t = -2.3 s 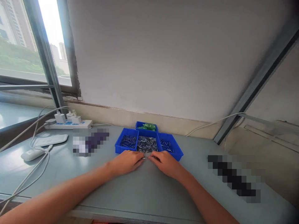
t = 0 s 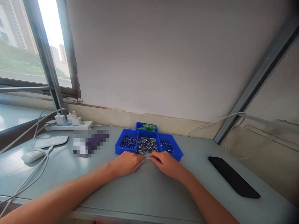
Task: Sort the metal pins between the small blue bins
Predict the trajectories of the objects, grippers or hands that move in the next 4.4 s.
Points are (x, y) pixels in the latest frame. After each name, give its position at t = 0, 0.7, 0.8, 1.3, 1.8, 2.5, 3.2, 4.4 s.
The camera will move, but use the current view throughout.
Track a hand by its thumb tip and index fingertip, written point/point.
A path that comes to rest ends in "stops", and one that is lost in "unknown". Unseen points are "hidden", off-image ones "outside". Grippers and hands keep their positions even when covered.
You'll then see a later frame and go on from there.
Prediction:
left hand: (144, 161)/(139, 164) (145, 164)/(146, 164) (145, 164)/(146, 165) (141, 164)/(141, 163) (143, 163)/(142, 163) (144, 161)/(142, 163) (146, 166)/(148, 165) (143, 162)/(141, 163)
right hand: (151, 158)/(150, 162) (149, 163)/(151, 171) (149, 163)/(150, 170) (149, 162)/(149, 168) (150, 160)/(154, 168) (152, 160)/(154, 167) (150, 165)/(150, 171) (151, 157)/(150, 162)

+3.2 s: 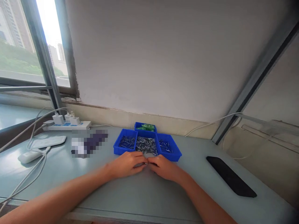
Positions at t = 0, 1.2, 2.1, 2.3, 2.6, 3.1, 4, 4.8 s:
left hand: (144, 166)/(147, 165) (142, 162)/(140, 163) (145, 165)/(145, 165) (144, 164)/(144, 164) (143, 165)/(144, 162) (142, 164)/(142, 163) (145, 165)/(145, 164) (141, 162)/(139, 163)
right hand: (149, 165)/(148, 171) (150, 157)/(148, 162) (148, 163)/(152, 171) (148, 163)/(148, 168) (146, 164)/(147, 168) (151, 164)/(153, 172) (149, 165)/(147, 171) (150, 159)/(149, 162)

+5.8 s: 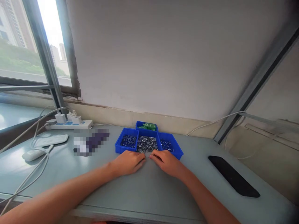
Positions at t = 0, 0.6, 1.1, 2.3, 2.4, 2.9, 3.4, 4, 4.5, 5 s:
silver metal pin: hidden hidden hidden hidden hidden hidden hidden (144, 159) (146, 165) (147, 163)
left hand: (144, 161)/(141, 163) (145, 160)/(139, 163) (144, 159)/(141, 160) (141, 160)/(138, 162) (141, 160)/(138, 161) (141, 159)/(139, 157) (139, 160)/(139, 158) (139, 161)/(139, 161) (144, 169)/(143, 167) (143, 164)/(141, 165)
right hand: (151, 155)/(153, 162) (151, 158)/(150, 164) (151, 158)/(151, 165) (159, 160)/(150, 161) (158, 162)/(150, 164) (163, 144)/(161, 137) (149, 165)/(142, 157) (149, 164)/(143, 161) (150, 166)/(148, 167) (151, 164)/(149, 168)

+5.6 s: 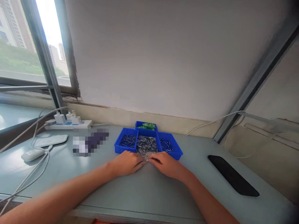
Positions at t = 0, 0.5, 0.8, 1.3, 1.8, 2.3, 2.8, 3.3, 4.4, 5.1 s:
left hand: (144, 163)/(139, 165) (145, 164)/(146, 163) (143, 165)/(145, 164) (143, 164)/(142, 164) (144, 163)/(145, 164) (143, 162)/(140, 164) (146, 163)/(146, 163) (142, 165)/(142, 164) (144, 161)/(139, 163) (143, 160)/(141, 162)
right hand: (149, 159)/(151, 167) (148, 162)/(151, 171) (148, 164)/(148, 168) (148, 161)/(151, 169) (150, 163)/(149, 170) (150, 158)/(150, 164) (149, 164)/(147, 169) (147, 165)/(147, 167) (150, 156)/(150, 163) (151, 163)/(149, 167)

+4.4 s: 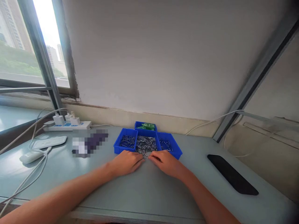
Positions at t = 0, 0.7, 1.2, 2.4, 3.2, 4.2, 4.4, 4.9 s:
right hand: (150, 156)/(150, 164) (150, 163)/(149, 168) (150, 161)/(148, 166) (152, 167)/(152, 172) (151, 158)/(153, 164) (152, 158)/(152, 162) (151, 164)/(150, 167) (154, 157)/(148, 157)

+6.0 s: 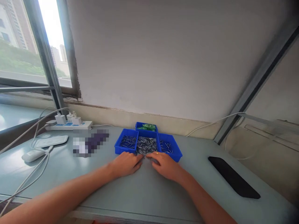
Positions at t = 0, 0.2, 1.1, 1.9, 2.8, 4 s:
left hand: (140, 163)/(141, 159) (140, 163)/(139, 163) (139, 161)/(138, 160) (142, 161)/(140, 161) (143, 164)/(141, 166) (144, 163)/(144, 164)
right hand: (152, 161)/(145, 158) (150, 166)/(141, 162) (149, 163)/(149, 168) (152, 162)/(151, 166) (150, 163)/(149, 168) (151, 165)/(149, 169)

